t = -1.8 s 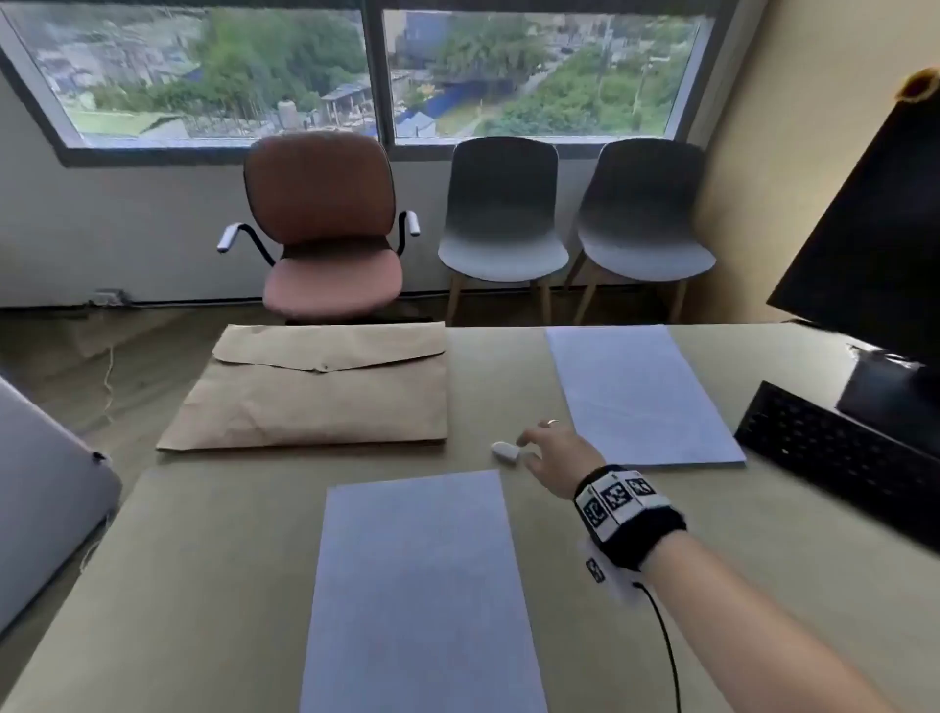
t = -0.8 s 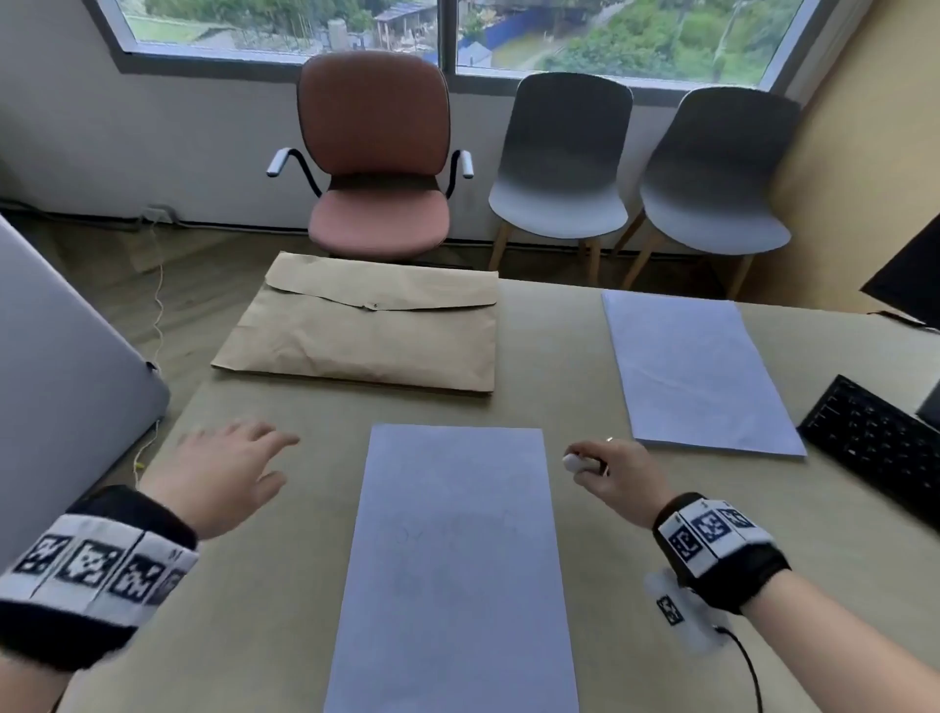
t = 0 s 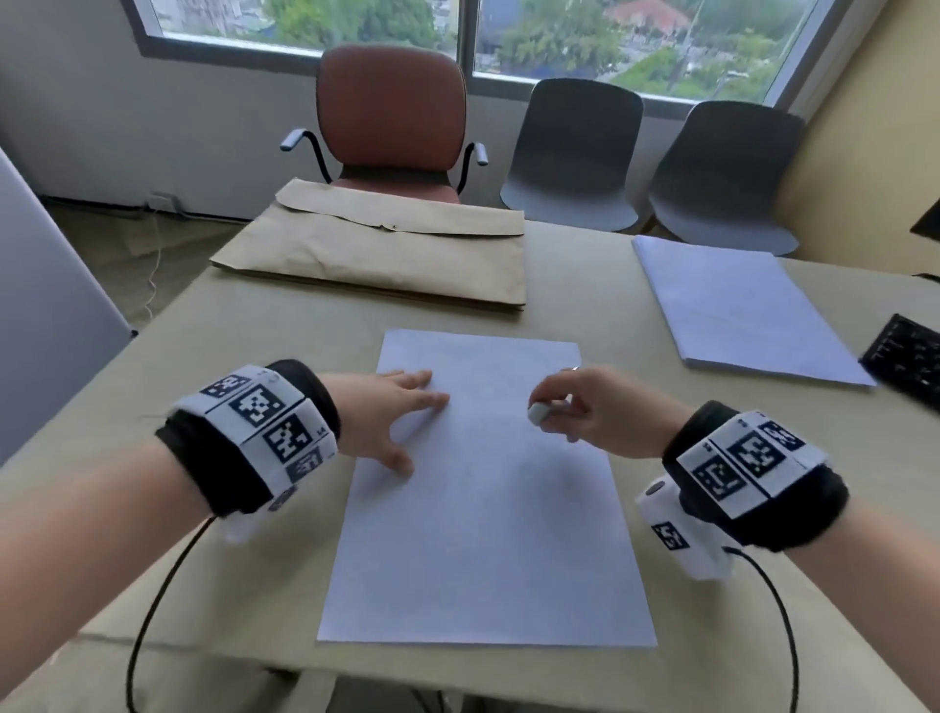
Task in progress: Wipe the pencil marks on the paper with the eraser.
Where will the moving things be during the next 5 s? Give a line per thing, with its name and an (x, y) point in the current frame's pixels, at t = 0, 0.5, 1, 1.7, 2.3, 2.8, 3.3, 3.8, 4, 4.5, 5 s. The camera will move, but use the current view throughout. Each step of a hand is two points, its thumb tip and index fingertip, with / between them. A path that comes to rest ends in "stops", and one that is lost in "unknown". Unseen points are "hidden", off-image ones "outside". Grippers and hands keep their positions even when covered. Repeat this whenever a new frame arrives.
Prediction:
small white eraser: (540, 412) (539, 440) (517, 496) (531, 484) (532, 506) (531, 457) (528, 452) (527, 517) (530, 446) (539, 499) (536, 464)
white paper sheet with pencil marks: (483, 463) (489, 467) (489, 469) (492, 469) (495, 474) stops
left hand: (416, 469)/(449, 386) (493, 534)/(515, 402) (489, 534)/(513, 400) (489, 538)/(517, 403) (487, 543)/(515, 405) (500, 547)/(519, 405) stops
right hand: (537, 416)/(527, 414) (530, 437)/(535, 444) (519, 483)/(564, 495) (533, 466)/(574, 477) (536, 493)/(570, 501) (530, 449)/(534, 453) (527, 449)/(533, 456) (526, 513)/(523, 509) (529, 440)/(519, 429) (535, 499)/(524, 491) (533, 457)/(512, 442)

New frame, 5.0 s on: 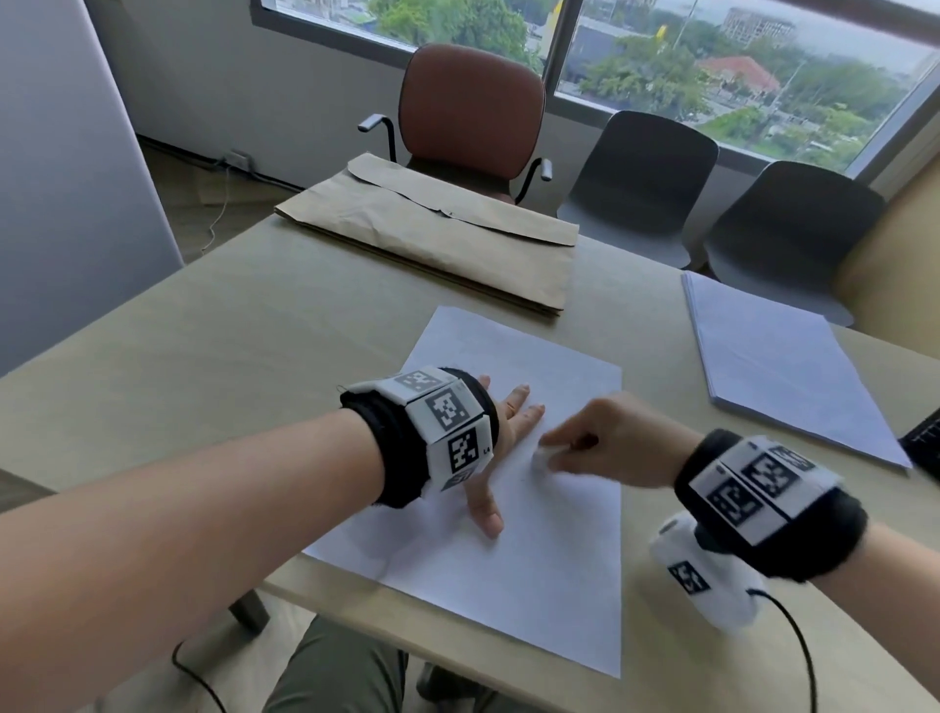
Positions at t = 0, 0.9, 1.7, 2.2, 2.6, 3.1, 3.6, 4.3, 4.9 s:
small white eraser: (543, 460) (555, 463) (533, 506) (557, 437) (488, 449) (477, 483) (493, 419) (491, 447) (499, 465)
left hand: (492, 530)/(538, 397) (494, 531)/(540, 397) (492, 530)/(538, 399) (451, 491)/(498, 372) (448, 510)/(499, 376) stops
right hand: (542, 452)/(524, 435) (555, 466)/(539, 456) (532, 500)/(530, 503) (553, 436)/(555, 447) (492, 444)/(527, 466) (483, 475)/(503, 490) (497, 412)/(511, 429) (487, 441)/(473, 429) (499, 461)/(487, 463)

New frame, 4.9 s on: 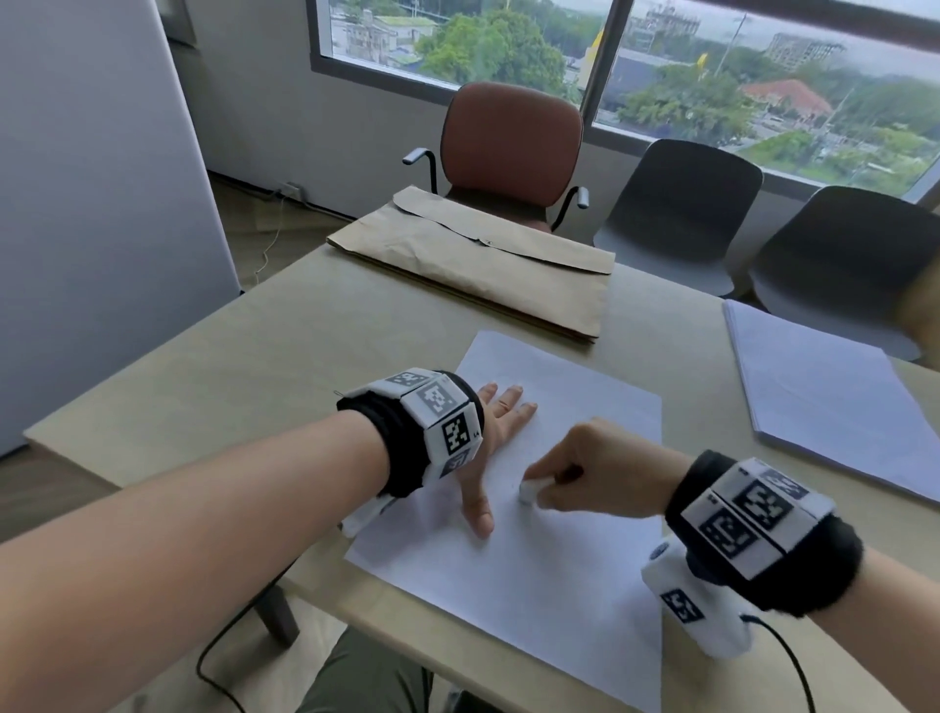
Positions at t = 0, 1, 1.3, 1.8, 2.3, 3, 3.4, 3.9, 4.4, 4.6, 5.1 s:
small white eraser: (530, 490) (525, 451) (537, 496) (535, 452) (526, 449) (534, 452) (554, 523) (563, 442) (505, 492) (526, 449) (489, 487)
left hand: (480, 528)/(529, 397) (479, 526)/(528, 396) (480, 528)/(531, 398) (481, 526)/(531, 397) (481, 528)/(532, 396) (483, 531)/(541, 401) (481, 533)/(541, 407) (458, 523)/(520, 397) stops
right hand: (531, 486)/(519, 487) (526, 447)/(513, 441) (533, 489)/(513, 481) (535, 450)/(522, 444) (530, 448)/(516, 442) (535, 450)/(516, 440) (552, 514)/(543, 514) (556, 436)/(569, 459) (507, 478)/(545, 504) (523, 437)/(558, 457) (494, 480)/(526, 499)

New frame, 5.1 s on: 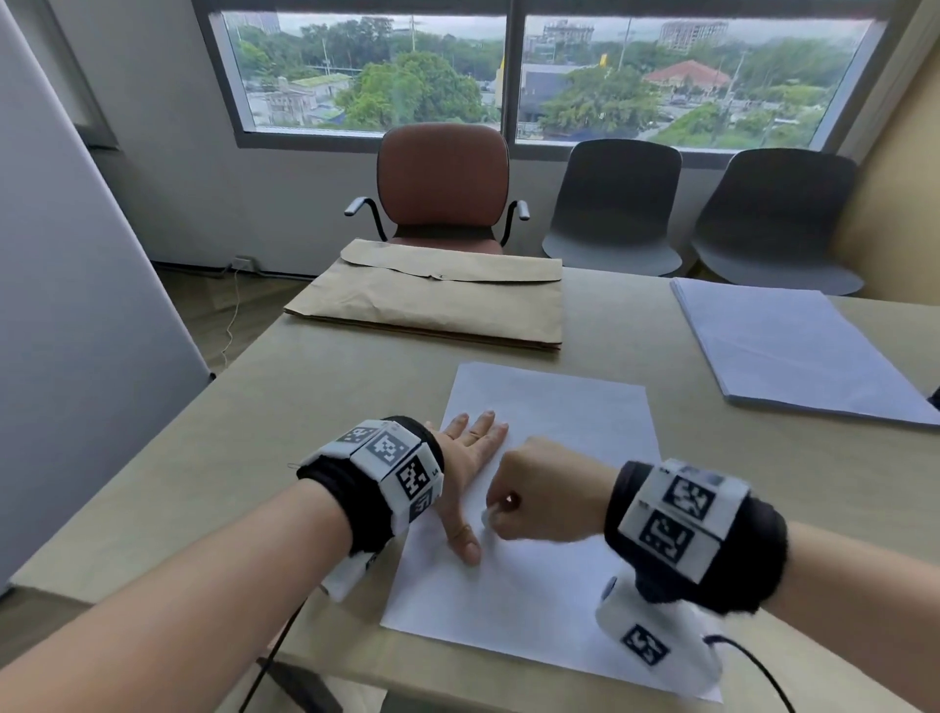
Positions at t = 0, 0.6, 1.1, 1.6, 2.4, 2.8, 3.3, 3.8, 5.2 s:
small white eraser: (489, 516) (495, 469) (496, 515) (520, 488) (513, 460) (492, 477) (510, 487) (495, 499) (725, 471)
left hand: (468, 560)/(503, 420) (472, 559)/(503, 421) (481, 554)/(505, 420) (490, 546)/(513, 416) (492, 545)/(502, 410) (489, 549)/(504, 416) (487, 551)/(505, 414) (487, 554)/(505, 414) (447, 443)/(496, 410)
right hand: (493, 507)/(525, 518) (494, 463)/(517, 479) (495, 508)/(534, 521) (522, 473)/(563, 484) (512, 446)/(547, 460) (494, 472)/(519, 491) (509, 475)/(546, 484) (498, 485)/(521, 509) (717, 465)/(700, 465)

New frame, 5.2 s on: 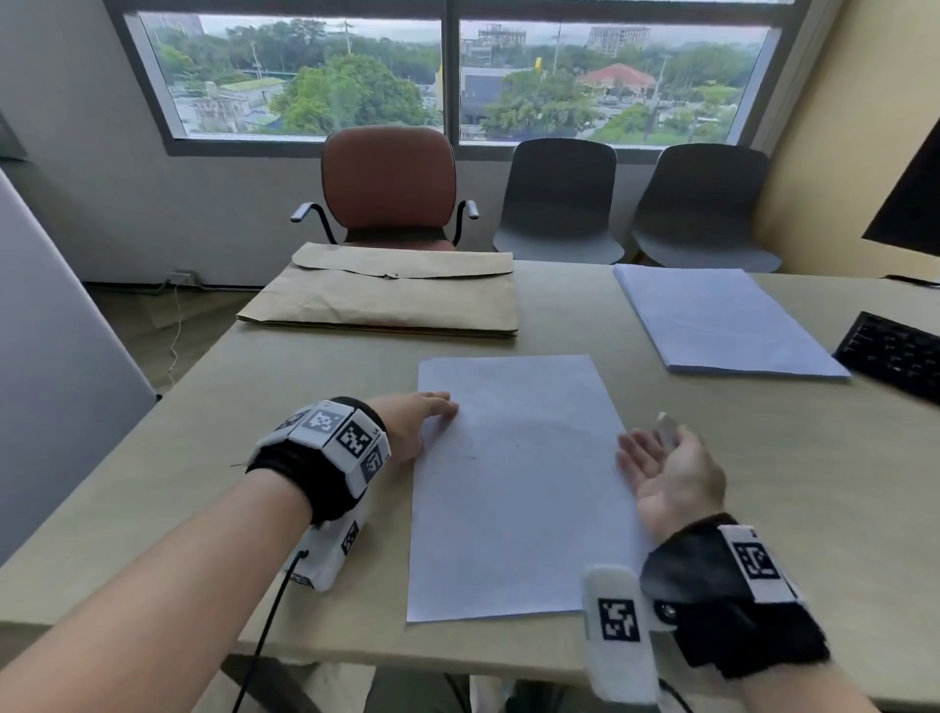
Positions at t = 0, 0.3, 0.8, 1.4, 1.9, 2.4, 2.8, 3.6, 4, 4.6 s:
small white eraser: (668, 429) (555, 448) (594, 414) (450, 424) (590, 357) (451, 445) (437, 448) (467, 409) (462, 412) (456, 421)
left hand: (415, 431)/(460, 397) (447, 459)/(457, 395) (448, 461)/(456, 397) (431, 506)/(453, 419) (449, 484)/(459, 400) (445, 498)/(455, 386) (446, 498)/(459, 387) (445, 497)/(456, 387) (445, 499)/(456, 387) (445, 497)/(455, 379)
right hand: (662, 425)/(647, 426) (557, 438)/(549, 447) (593, 404)/(583, 413) (457, 411)/(430, 423) (590, 346)/(575, 358) (457, 433)/(469, 450) (446, 437)/(454, 448) (463, 401)/(478, 416) (457, 405)/(468, 417) (455, 416)/(473, 430)

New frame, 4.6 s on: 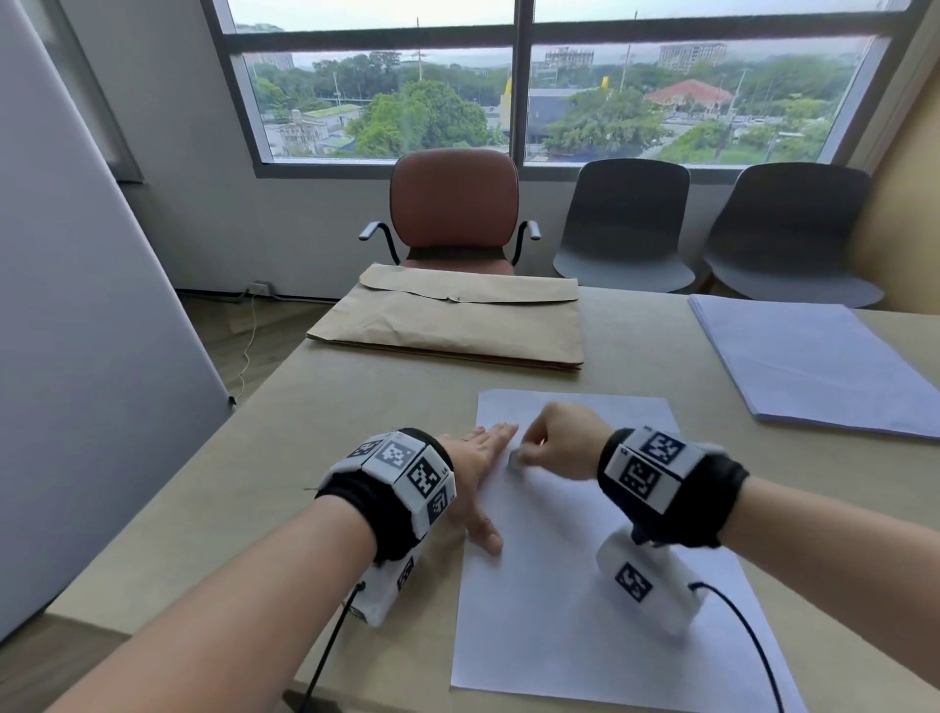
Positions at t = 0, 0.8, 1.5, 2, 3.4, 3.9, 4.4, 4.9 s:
small white eraser: (515, 460) (521, 462) (538, 454) (520, 505) (528, 475) (525, 486) (513, 492) (527, 464)
left hand: (501, 541)/(515, 413) (498, 547)/(518, 424) (497, 550)/(517, 424) (496, 549)/(516, 425) (525, 543)/(519, 425) stops
right hand: (515, 455)/(534, 472) (519, 461)/(540, 485) (530, 449)/(541, 473) (515, 501)/(543, 527) (527, 469)/(566, 477) (532, 475)/(564, 481) (517, 479)/(524, 494) (530, 457)/(567, 469)

